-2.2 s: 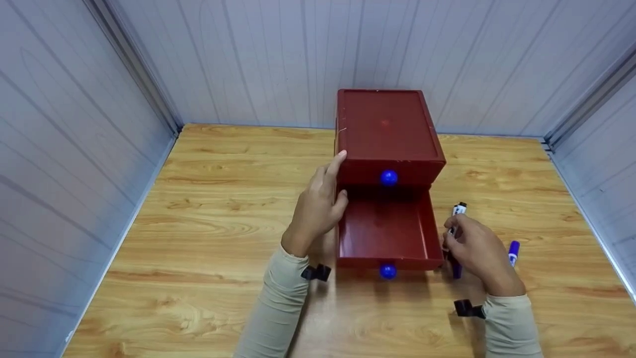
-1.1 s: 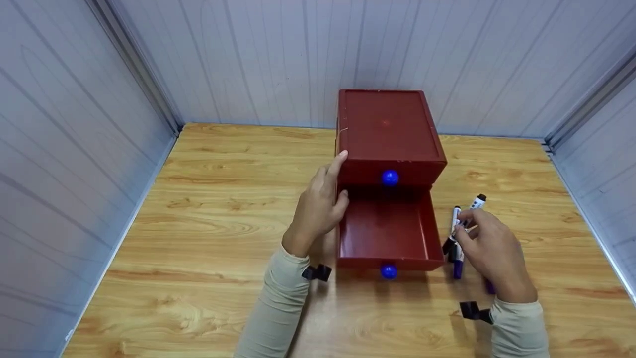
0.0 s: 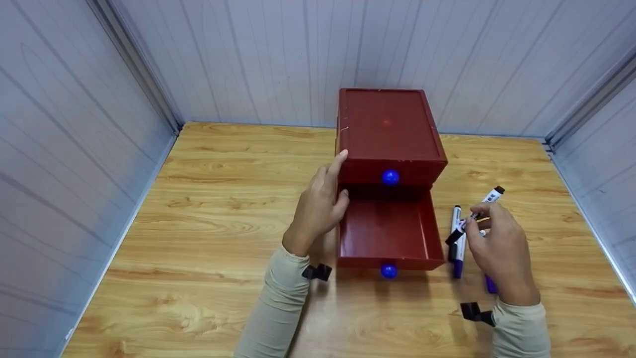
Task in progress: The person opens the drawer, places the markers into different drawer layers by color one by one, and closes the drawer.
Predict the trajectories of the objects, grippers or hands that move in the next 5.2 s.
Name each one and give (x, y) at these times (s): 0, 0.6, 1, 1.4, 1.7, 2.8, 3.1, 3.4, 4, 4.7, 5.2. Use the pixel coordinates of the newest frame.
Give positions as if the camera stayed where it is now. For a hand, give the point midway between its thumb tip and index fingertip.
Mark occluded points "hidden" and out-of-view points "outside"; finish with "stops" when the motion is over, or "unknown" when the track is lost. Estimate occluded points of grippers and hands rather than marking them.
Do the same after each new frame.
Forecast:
white marker with black cap: (475, 215) (483, 200) (483, 189) (469, 187) (440, 196) (386, 217) (385, 218) (382, 221) (378, 224) (364, 235) (364, 235)
right hand: (469, 212) (475, 199) (472, 191) (458, 190) (430, 199) (378, 227) (375, 228) (371, 231) (367, 235) (374, 229) (406, 219)

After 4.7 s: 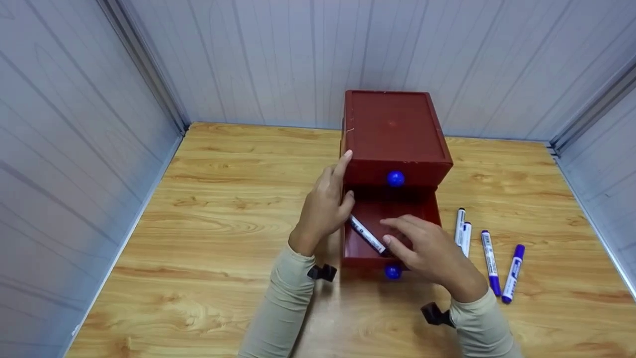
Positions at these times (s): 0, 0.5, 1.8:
right hand: (379, 230) (411, 220) (465, 212)

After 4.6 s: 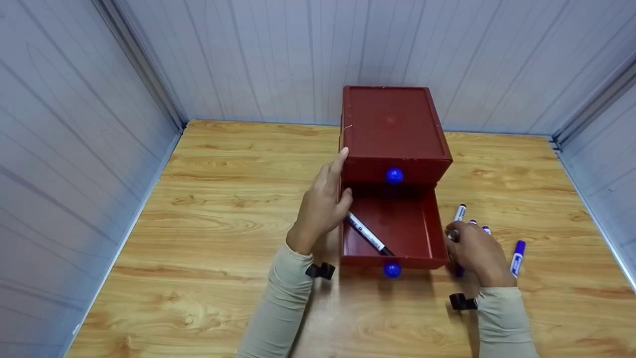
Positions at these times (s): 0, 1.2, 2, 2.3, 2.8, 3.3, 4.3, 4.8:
white marker with black cap: (454, 231) (456, 236) (457, 229) (462, 224) (463, 220) (469, 213) (451, 209) (424, 216)
right hand: (440, 230) (441, 234) (446, 225) (451, 219) (454, 213) (463, 206) (443, 207) (415, 217)

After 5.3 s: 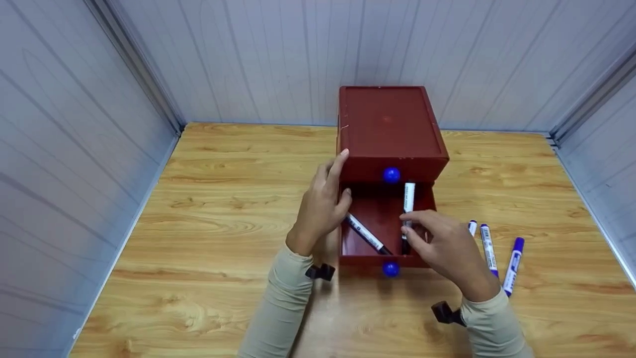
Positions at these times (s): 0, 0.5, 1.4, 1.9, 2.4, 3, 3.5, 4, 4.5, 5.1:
white marker with black cap: (407, 217) (394, 220) (408, 227) stops
right hand: (400, 224) (392, 228) (392, 227) (401, 232) (408, 241) (399, 265) (383, 276) (378, 275) (379, 262) (380, 253)

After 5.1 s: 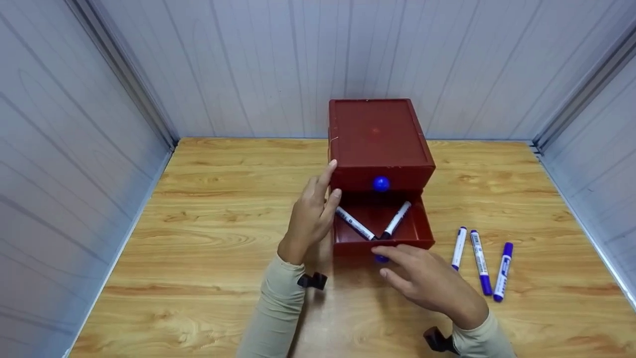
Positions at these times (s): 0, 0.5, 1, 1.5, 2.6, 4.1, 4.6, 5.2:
red drawer with blue knob: (382, 226) (382, 219) (380, 213) (379, 209) (375, 202) (368, 204) stops
right hand: (373, 261) (372, 248) (371, 237) (372, 229) (374, 221) (371, 197) (371, 196) (375, 212)

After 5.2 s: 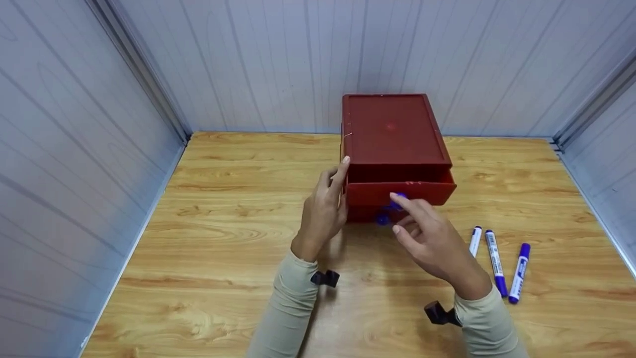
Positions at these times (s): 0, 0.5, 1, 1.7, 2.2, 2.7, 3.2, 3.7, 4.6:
red drawer with blue knob: (399, 186) (401, 193) (401, 198) (402, 206) stops
right hand: (388, 211) (393, 225) (393, 236) (395, 256) (398, 263) (396, 266) (406, 263) (426, 254) (483, 233)

